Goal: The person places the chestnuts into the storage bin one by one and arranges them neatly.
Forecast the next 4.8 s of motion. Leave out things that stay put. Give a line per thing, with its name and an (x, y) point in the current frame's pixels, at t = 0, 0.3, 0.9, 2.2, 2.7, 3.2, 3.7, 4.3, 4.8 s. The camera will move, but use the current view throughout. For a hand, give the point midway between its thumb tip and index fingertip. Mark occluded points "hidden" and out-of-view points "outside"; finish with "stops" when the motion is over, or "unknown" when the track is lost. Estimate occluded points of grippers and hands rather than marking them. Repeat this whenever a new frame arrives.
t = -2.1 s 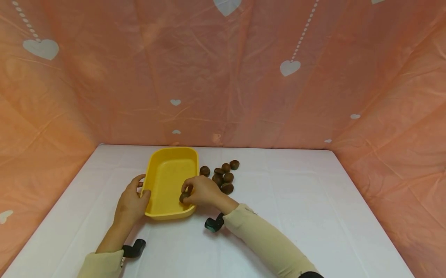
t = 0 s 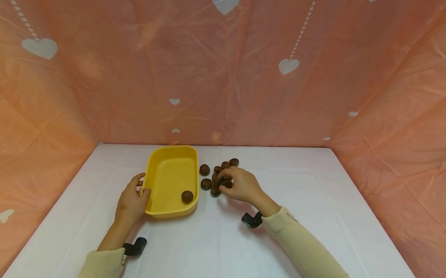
brown chestnut: (227, 185) (227, 185) (227, 186) (227, 184) (225, 181) (220, 176) (205, 175) (193, 177) (188, 179)
right hand: (217, 184) (224, 184) (224, 187) (222, 187) (219, 183) (211, 178) (200, 176) (189, 178) (184, 180)

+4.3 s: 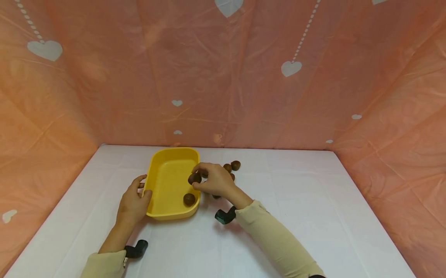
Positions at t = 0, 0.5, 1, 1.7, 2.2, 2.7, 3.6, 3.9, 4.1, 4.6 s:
brown chestnut: (194, 179) (190, 181) (189, 182) (183, 183) (184, 187) (182, 186) (185, 186) stops
right hand: (190, 180) (186, 182) (185, 183) (186, 183) (181, 180) (177, 186) (180, 188) (184, 185) (189, 181) (204, 179)

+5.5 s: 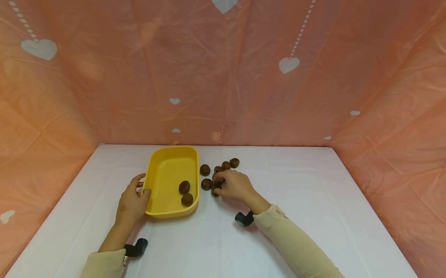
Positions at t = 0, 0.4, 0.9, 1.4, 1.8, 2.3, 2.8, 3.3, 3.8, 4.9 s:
brown chestnut: (216, 190) (216, 189) (216, 189) (216, 185) (212, 175) (195, 168) (188, 169) (188, 170) (188, 173) (189, 174)
right hand: (212, 187) (212, 191) (212, 191) (211, 189) (205, 178) (190, 169) (183, 171) (183, 171) (184, 174) (184, 170)

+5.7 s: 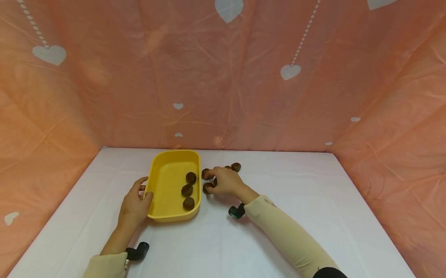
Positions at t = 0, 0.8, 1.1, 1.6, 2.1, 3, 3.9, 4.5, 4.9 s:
brown chestnut: (208, 188) (208, 187) (208, 187) (209, 181) (211, 174) (202, 166) (191, 164) stops
right hand: (204, 185) (204, 189) (204, 189) (204, 185) (204, 179) (197, 166) (186, 164) stops

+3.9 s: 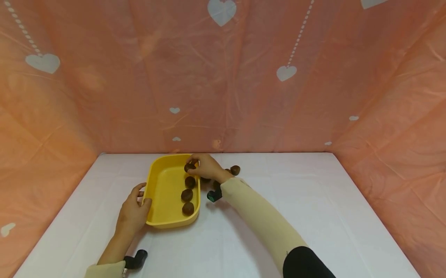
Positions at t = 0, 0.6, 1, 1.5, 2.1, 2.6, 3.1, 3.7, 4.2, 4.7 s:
right hand: (184, 168) (182, 169) (182, 170) (184, 172) (183, 170) (191, 167) (202, 172) (211, 183) (215, 187) (215, 188)

